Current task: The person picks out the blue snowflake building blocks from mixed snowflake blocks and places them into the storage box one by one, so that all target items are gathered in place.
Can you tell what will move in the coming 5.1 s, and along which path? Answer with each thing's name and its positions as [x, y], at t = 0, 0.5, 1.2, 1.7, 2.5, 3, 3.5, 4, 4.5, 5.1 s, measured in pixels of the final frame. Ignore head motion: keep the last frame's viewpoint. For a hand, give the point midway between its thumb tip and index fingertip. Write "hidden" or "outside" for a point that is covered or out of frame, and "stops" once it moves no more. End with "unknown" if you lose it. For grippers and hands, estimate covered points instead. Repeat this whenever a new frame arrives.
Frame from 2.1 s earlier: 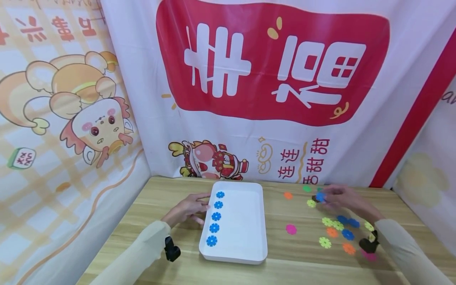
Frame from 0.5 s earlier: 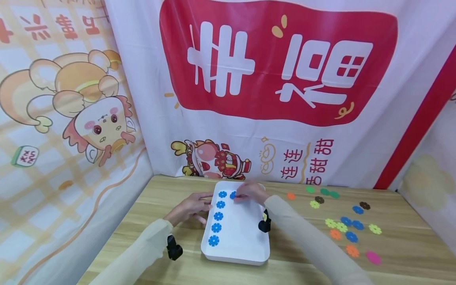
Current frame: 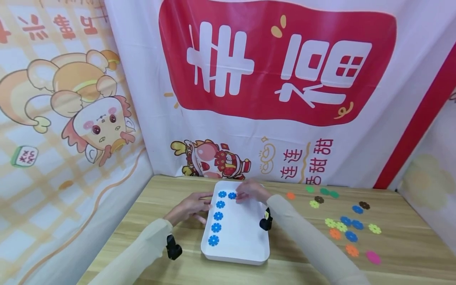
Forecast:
blue snowflake block: [358, 209] [358, 209] [358, 209] [358, 209] [358, 209] [357, 209] [355, 208] [354, 209] [355, 207] [321, 197]
right hand: [234, 190] [243, 184] [279, 178] [322, 180] [352, 205] [351, 208] [348, 208] [349, 211] [348, 209] [318, 193]

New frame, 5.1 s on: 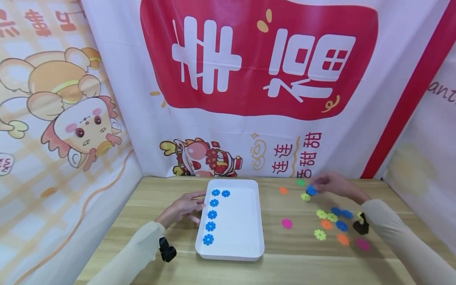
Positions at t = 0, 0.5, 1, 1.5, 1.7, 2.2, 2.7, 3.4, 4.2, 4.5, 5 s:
blue snowflake block: [311, 191] [267, 187] [238, 195] [227, 205] stops
right hand: [309, 186] [266, 185] [239, 191] [226, 200] [225, 200] [239, 191] [284, 187] [333, 202] [331, 211] [331, 210] [326, 201]

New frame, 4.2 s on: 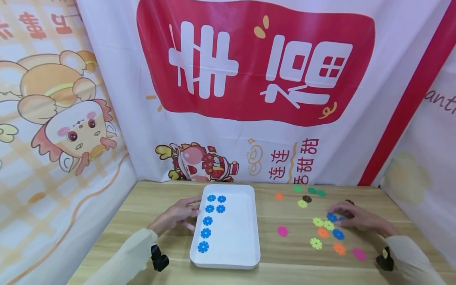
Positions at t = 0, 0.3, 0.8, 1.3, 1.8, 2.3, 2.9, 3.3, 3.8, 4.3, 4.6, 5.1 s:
blue snowflake block: [332, 217] [332, 217] [328, 211] [293, 201] [252, 200] [224, 214] [220, 219] stops
right hand: [327, 217] [328, 217] [322, 208] [290, 198] [250, 198] [225, 211] [219, 215] [222, 211] [244, 198] [294, 196] [322, 207] [337, 218]

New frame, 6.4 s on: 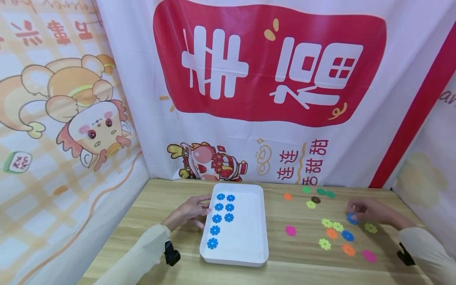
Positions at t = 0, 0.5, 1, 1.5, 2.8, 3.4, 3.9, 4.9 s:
blue snowflake block: [353, 219] [335, 210] [309, 200] [278, 203] [233, 227] stops
right hand: [345, 215] [330, 205] [307, 197] [277, 200] [230, 223] [231, 220] [256, 202] [336, 215]

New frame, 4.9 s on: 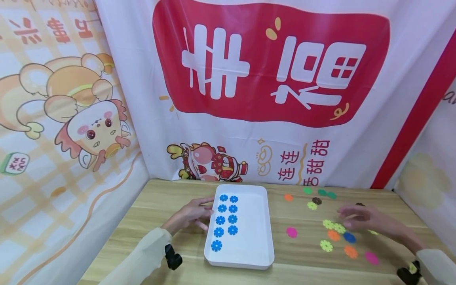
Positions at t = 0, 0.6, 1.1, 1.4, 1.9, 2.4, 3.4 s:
blue snowflake block: [349, 237] [349, 236] [350, 234] [351, 235] [340, 224] [297, 211] hidden
right hand: [338, 216] [345, 231] [348, 233] [348, 234] [335, 219] [295, 207] unknown

